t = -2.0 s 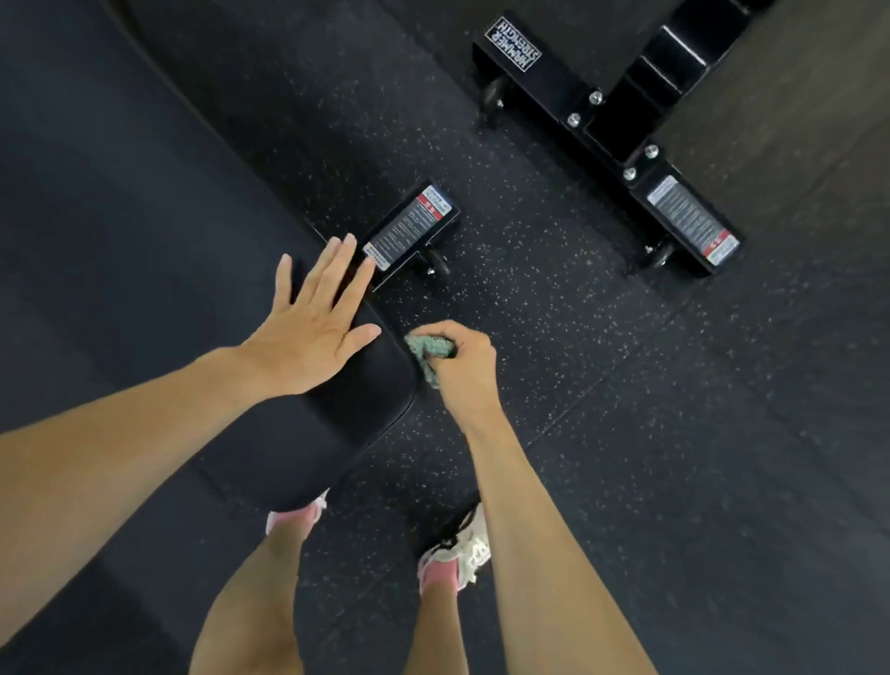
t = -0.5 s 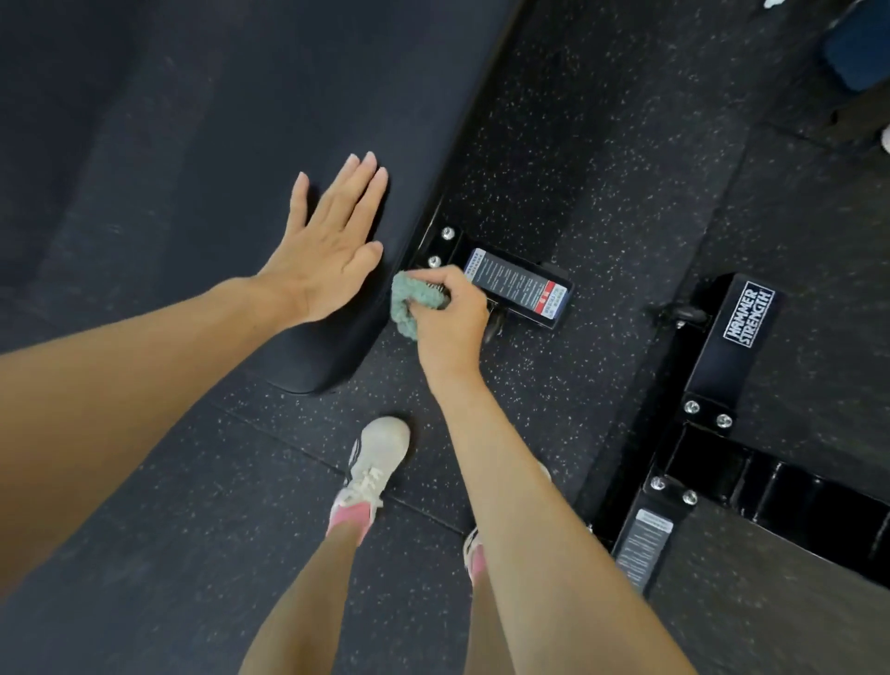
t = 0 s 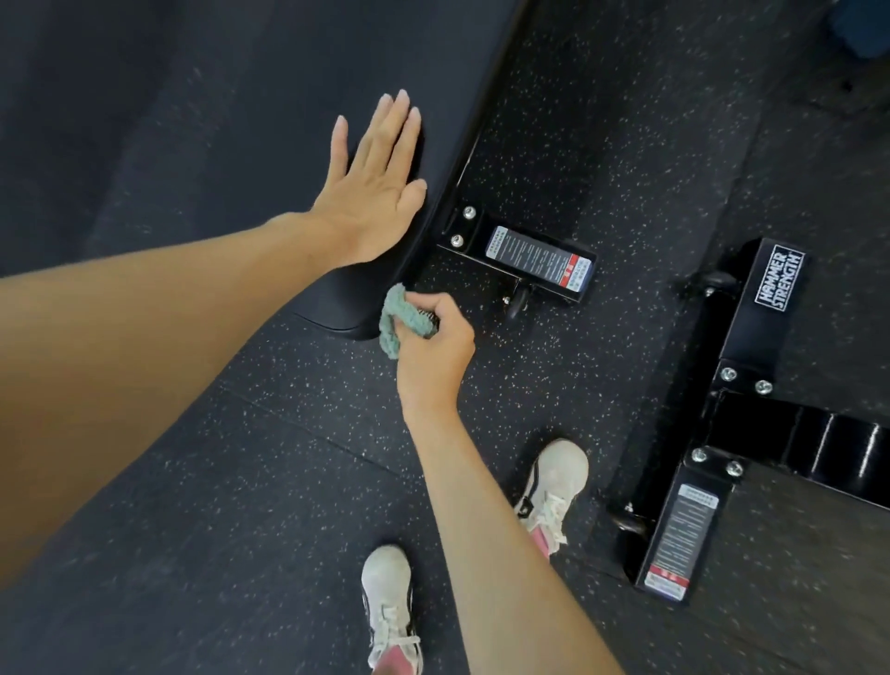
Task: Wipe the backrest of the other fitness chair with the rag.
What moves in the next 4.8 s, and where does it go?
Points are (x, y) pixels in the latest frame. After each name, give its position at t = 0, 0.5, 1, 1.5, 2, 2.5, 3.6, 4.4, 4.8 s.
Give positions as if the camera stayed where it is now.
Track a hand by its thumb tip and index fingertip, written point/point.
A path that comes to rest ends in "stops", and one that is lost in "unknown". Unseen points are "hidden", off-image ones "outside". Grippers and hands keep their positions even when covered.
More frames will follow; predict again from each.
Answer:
green knitted rag: (402, 317) (372, 326) (400, 318) (438, 274) (476, 189) (466, 205) (462, 214) (485, 153) (540, 40)
left hand: (411, 176)/(405, 105) (337, 242)/(317, 184) (341, 257)/(330, 199) (396, 202)/(398, 148) (409, 139)/(399, 84) (429, 108)/(423, 63) (440, 87)/(431, 38) (448, 87)/(432, 41) (442, 91)/(430, 57)
right hand: (402, 319)/(404, 304) (364, 344)/(374, 316) (400, 318)/(403, 296) (441, 272)/(438, 250) (480, 190)/(473, 160) (461, 205)/(463, 182) (455, 215)/(457, 195) (488, 162)/(484, 131) (544, 67)/(539, 25)

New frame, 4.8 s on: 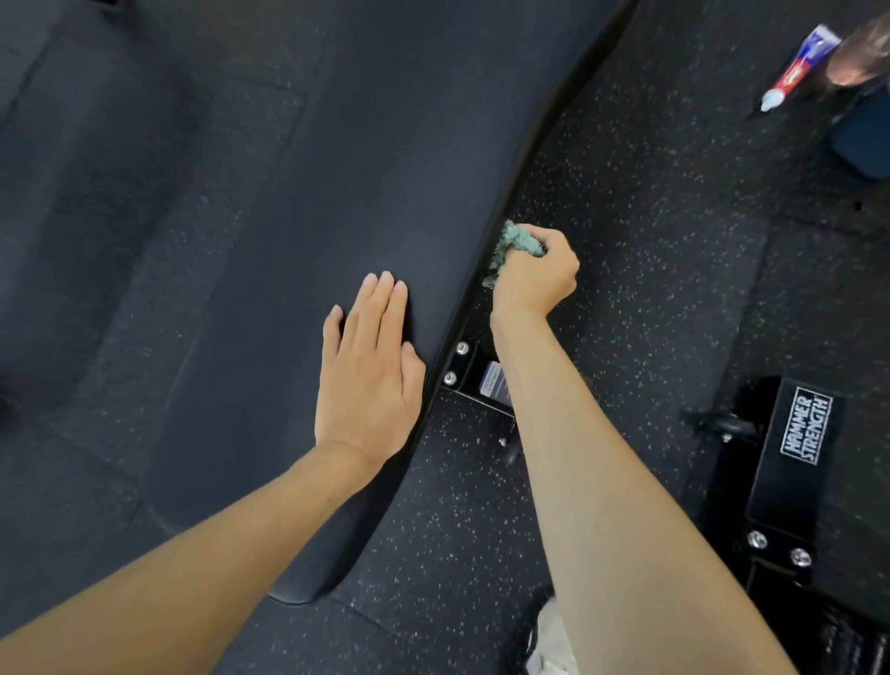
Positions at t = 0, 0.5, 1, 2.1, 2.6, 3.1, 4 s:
green knitted rag: (513, 246) (530, 227) (495, 287) (419, 494) (416, 507) (473, 413) (419, 474)
left hand: (400, 338)/(391, 288) (397, 337)/(392, 287) (402, 337)/(394, 284) (391, 335)/(394, 282) (384, 335)/(394, 283) (352, 386)/(363, 339) (354, 390)/(365, 339)
right hand: (519, 270)/(510, 234) (531, 232)/(527, 208) (495, 300)/(487, 271) (414, 482)/(411, 484) (415, 498)/(409, 493) (465, 422)/(481, 391) (413, 477)/(420, 471)

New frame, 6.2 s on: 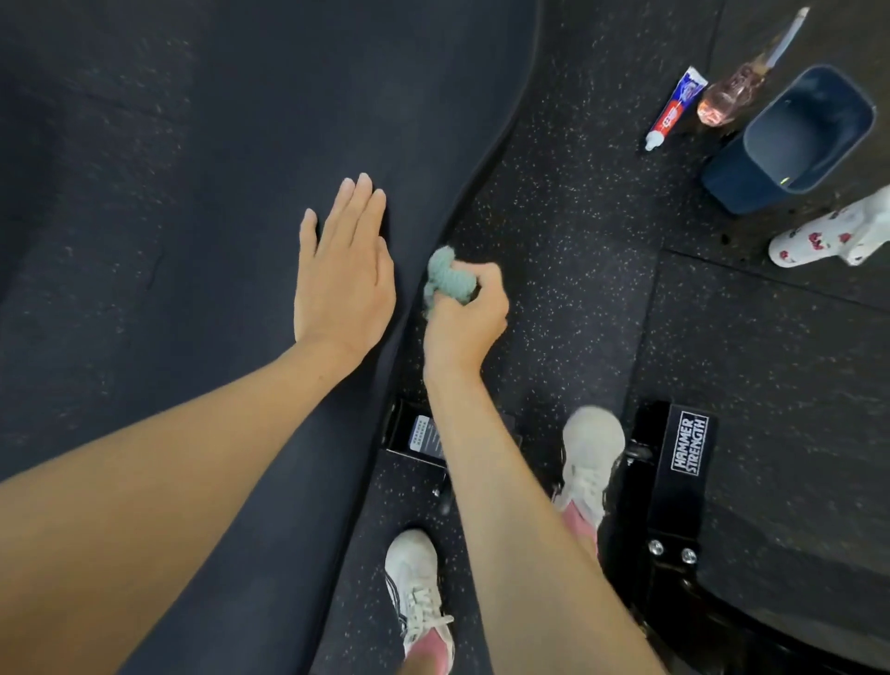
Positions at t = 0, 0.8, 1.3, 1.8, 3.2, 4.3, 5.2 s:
green knitted rag: (448, 278) (455, 260) (488, 192) (547, 80) outside outside outside
left hand: (373, 238)/(372, 187) (379, 239)/(367, 189) (390, 233)/(381, 186) outside outside outside outside
right hand: (448, 293)/(447, 279) (444, 269)/(461, 260) (486, 205)/(491, 186) (538, 91)/(552, 65) (558, 4)/outside outside outside

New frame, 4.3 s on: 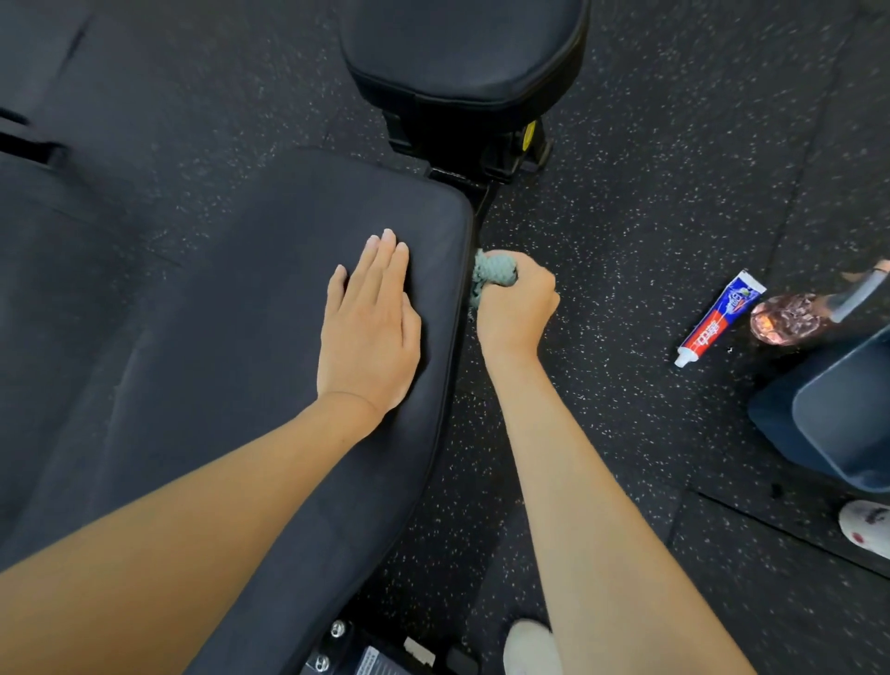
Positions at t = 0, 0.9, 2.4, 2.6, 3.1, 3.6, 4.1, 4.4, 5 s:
green knitted rag: (491, 273) (526, 303) (473, 387) (470, 465) (450, 468) (303, 673) outside outside outside
left hand: (401, 292)/(394, 242) (400, 291)/(396, 242) (394, 292)/(396, 240) (395, 292)/(398, 246) (403, 346)/(394, 290) (278, 619)/(289, 551) outside outside outside
right hand: (506, 296)/(485, 264) (529, 314)/(516, 293) (475, 417)/(460, 359) (482, 478)/(453, 438) (454, 502)/(451, 436) outside/(317, 643) outside outside outside

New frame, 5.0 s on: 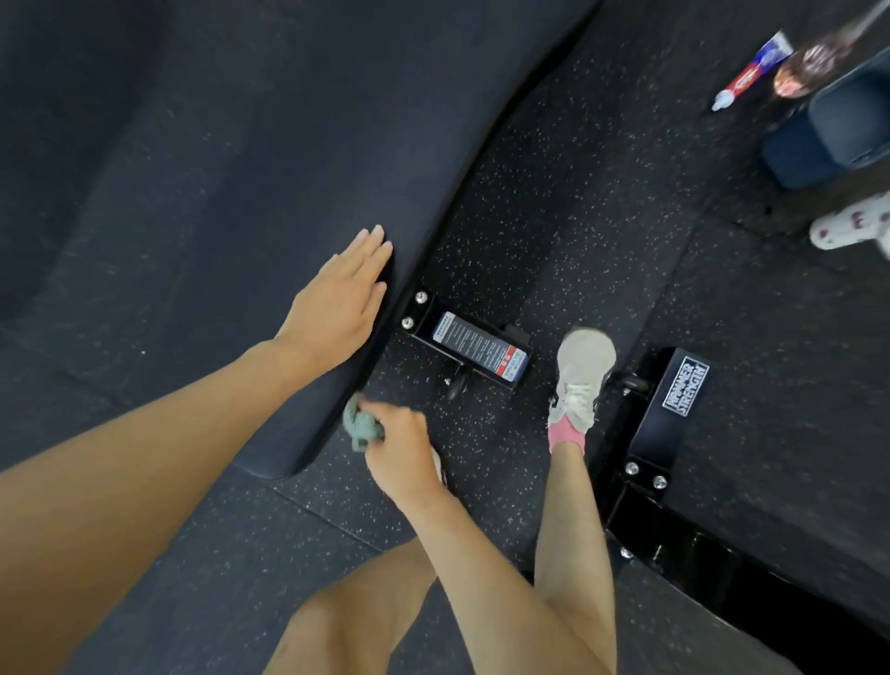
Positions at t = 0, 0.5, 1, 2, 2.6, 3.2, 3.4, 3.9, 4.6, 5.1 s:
green knitted rag: (362, 425) (488, 263) outside outside hidden hidden hidden hidden outside outside
left hand: (378, 281)/(384, 239) (430, 235)/(433, 204) outside outside unknown
right hand: (382, 441)/(358, 407) (487, 263)/(483, 251) outside outside unknown

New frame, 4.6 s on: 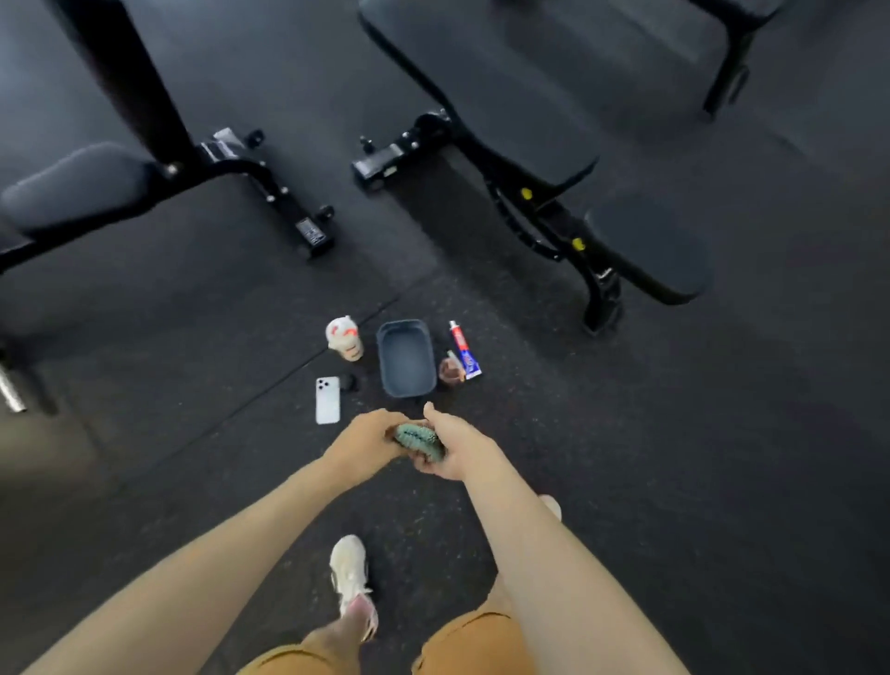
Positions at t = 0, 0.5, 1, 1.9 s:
green knitted rag: (419, 441) (398, 399) (412, 398) (413, 392)
left hand: (407, 453)/(416, 440) (392, 391)/(403, 390) (405, 399)/(406, 398) (402, 393)/(399, 393)
right hand: (423, 404)/(402, 430) (399, 413)/(397, 402) (420, 406)/(417, 401) (422, 399)/(425, 395)

